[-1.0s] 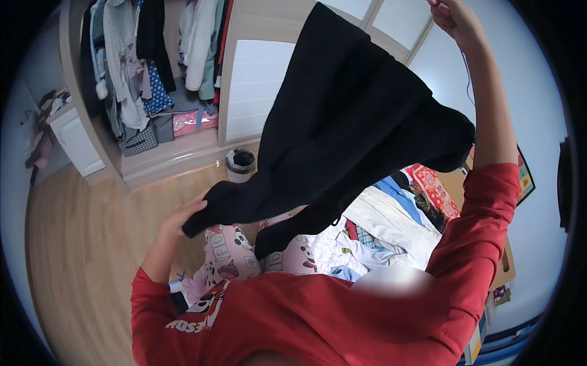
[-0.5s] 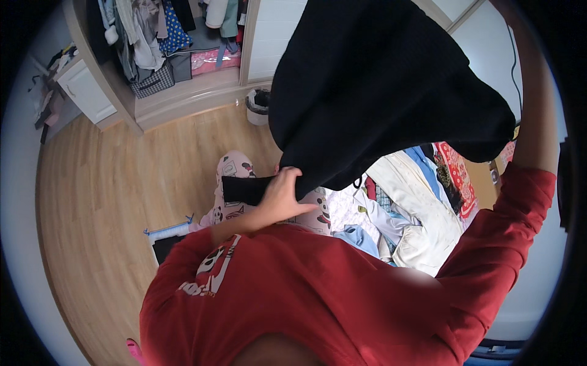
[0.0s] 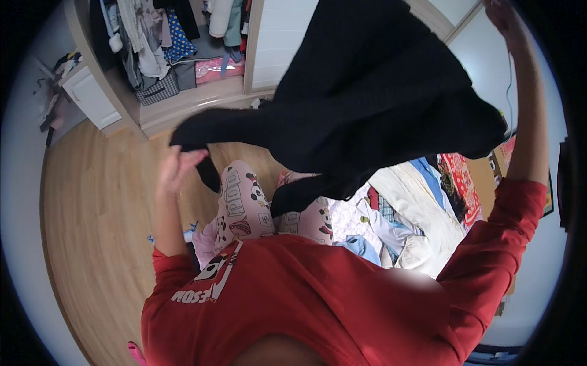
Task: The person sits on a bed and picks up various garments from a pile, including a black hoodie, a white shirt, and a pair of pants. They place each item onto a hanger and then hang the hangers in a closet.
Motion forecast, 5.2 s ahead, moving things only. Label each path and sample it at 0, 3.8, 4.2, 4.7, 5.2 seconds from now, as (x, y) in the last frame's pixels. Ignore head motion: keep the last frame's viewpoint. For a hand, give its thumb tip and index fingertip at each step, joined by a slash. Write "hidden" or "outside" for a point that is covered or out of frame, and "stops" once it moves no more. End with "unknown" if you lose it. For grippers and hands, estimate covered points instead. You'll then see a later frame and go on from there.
black hoodie on teal hanger: (376, 96) (256, 2) (265, 6) (324, 86) (314, 96)

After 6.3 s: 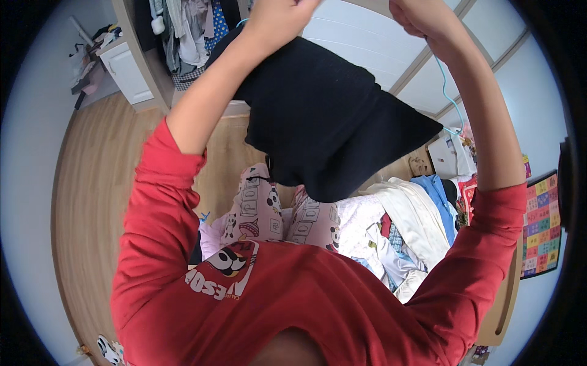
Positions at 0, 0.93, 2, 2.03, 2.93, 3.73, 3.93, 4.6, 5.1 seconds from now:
black hoodie on teal hanger: (326, 119) (323, 125) (313, 157) (315, 154) (349, 134) (358, 125) (352, 116) (310, 84) (343, 108)
left hand: outside (275, 1)/outside (394, 119)/(397, 103) (393, 109)/(395, 94) (307, 28)/(299, 33) outside outside outside outside

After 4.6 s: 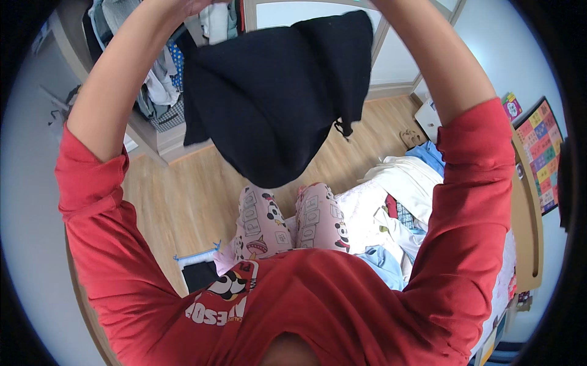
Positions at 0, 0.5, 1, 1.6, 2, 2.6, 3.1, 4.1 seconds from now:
black hoodie on teal hanger: (275, 96) (317, 108) (344, 99) (401, 152) (412, 197) (421, 283) (392, 296) (385, 246)
cream buttoned dress on blue hanger: (408, 188) (408, 188) (408, 188) (408, 188) (408, 188) (408, 188) (408, 188) (498, 227)
left hand: outside outside (306, 93)/(301, 92) (302, 364)/outside (361, 363)/outside (367, 341)/(380, 346) (362, 308)/(374, 310) (335, 209)/(336, 206)
right hand: outside outside outside (470, 31)/(480, 41) unknown

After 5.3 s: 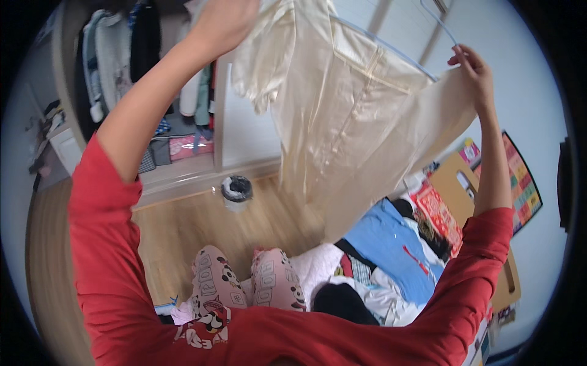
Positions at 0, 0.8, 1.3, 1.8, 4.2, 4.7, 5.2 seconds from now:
cream buttoned dress on blue hanger: (339, 119) (224, 141) (258, 123) (265, 143) (189, 216) (221, 248) (215, 239)
blue and white dress on pink hanger: (394, 249) (394, 249) (394, 249) (394, 249) (394, 249) (394, 249) (433, 265)
right hand: (457, 50)/(453, 46) (346, 23)/(349, 31) (374, 24)/(371, 25) (374, 44)/(368, 48) (296, 289)/(280, 276) (392, 308)/(392, 307) (435, 319)/(433, 322)

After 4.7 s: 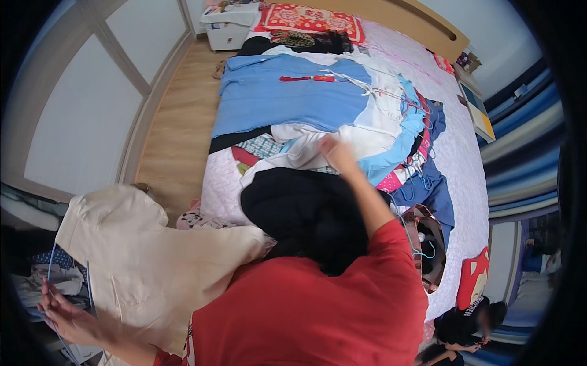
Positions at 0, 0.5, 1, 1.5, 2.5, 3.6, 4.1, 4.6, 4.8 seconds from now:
cream buttoned dress on blue hanger: (156, 270) (149, 262) (151, 271) (136, 295) outside (196, 268) (189, 271) (184, 274) (171, 287)
blue and white dress on pink hanger: (298, 96) (303, 97) (295, 95) (226, 44) (101, 235) (132, 271) (144, 258) (154, 247) (147, 268)
white and black outfit on purple hanger: (298, 146) (298, 146) (298, 146) (298, 146) (298, 146) (298, 146) (325, 101) (263, 76) (242, 71)
left hand: (48, 308)/(44, 289) (54, 324)/(41, 301) (57, 327)/(51, 313) unknown
right hand: (326, 155)/(325, 154) (394, 116)/(395, 119) (386, 79)/(384, 77) outside (45, 228)/(41, 222) (349, 84)/(356, 77) (387, 112)/(386, 116) (289, 73)/(286, 81) (288, 28)/(277, 37)

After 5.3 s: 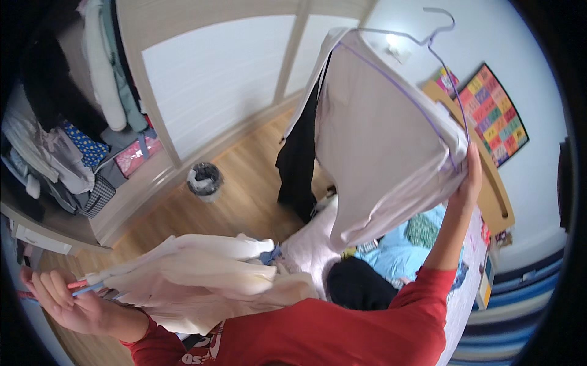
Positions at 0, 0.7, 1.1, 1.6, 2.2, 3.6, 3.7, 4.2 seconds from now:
white and black outfit on purple hanger: (367, 151) (257, 2) (143, 43) (107, 176) (27, 202) hidden hidden hidden

